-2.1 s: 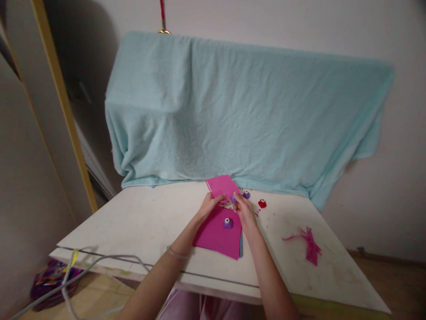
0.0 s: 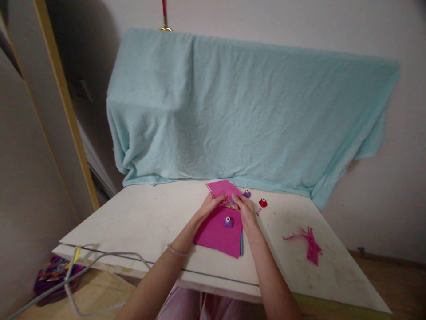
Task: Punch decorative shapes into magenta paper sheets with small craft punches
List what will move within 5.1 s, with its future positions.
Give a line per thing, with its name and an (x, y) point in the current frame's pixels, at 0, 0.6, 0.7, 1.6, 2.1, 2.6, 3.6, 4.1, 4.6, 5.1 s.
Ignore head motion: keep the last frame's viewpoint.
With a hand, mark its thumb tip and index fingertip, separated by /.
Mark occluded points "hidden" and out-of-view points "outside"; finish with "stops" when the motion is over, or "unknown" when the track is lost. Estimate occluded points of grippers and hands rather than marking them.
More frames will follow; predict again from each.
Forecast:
right hand: (234, 195)/(233, 197) (234, 194)/(234, 197) (236, 193)/(235, 197) (232, 196)/(232, 196) (233, 195)/(232, 195) (241, 190)/(237, 199) stops

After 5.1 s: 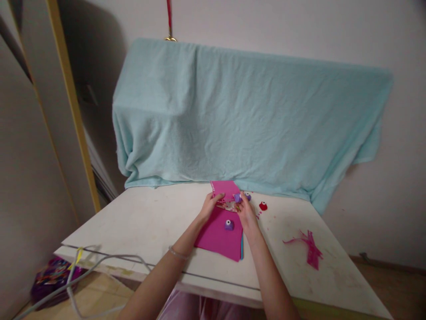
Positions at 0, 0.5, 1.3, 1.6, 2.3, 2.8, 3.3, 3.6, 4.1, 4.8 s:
left hand: (224, 194)/(226, 196) (229, 197)/(228, 202) (227, 195)/(229, 201) (228, 196)/(230, 201) (229, 197)/(230, 201) (229, 197)/(233, 203) (229, 199)/(231, 204) (228, 197)/(230, 204) (227, 197)/(229, 207) (229, 198)/(227, 210)

